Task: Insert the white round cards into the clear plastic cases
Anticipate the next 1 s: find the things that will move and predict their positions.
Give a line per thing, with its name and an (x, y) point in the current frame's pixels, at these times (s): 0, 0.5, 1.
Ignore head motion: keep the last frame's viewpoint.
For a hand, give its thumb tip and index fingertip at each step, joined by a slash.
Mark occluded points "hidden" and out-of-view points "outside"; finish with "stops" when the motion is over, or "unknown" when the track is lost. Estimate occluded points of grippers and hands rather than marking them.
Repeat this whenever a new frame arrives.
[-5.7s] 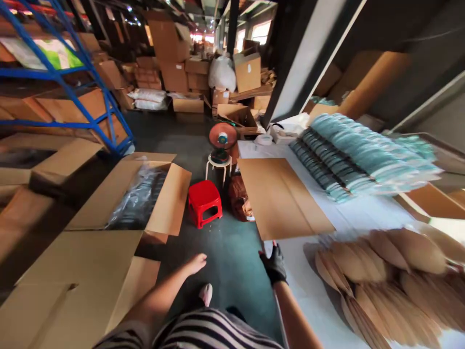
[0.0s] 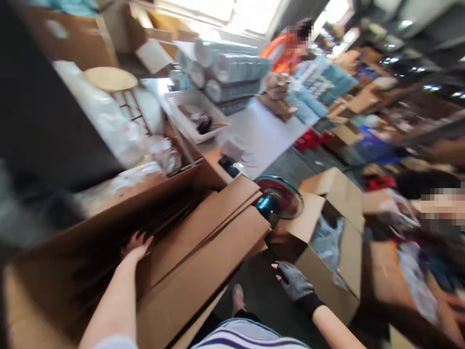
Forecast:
right hand: (279, 275)/(271, 267) outside (321, 279)/(320, 279)

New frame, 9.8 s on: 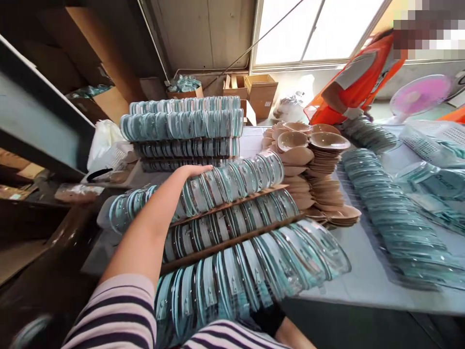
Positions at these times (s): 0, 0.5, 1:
layered stack of clear cases with cardboard dividers: hidden (220, 220) (202, 200)

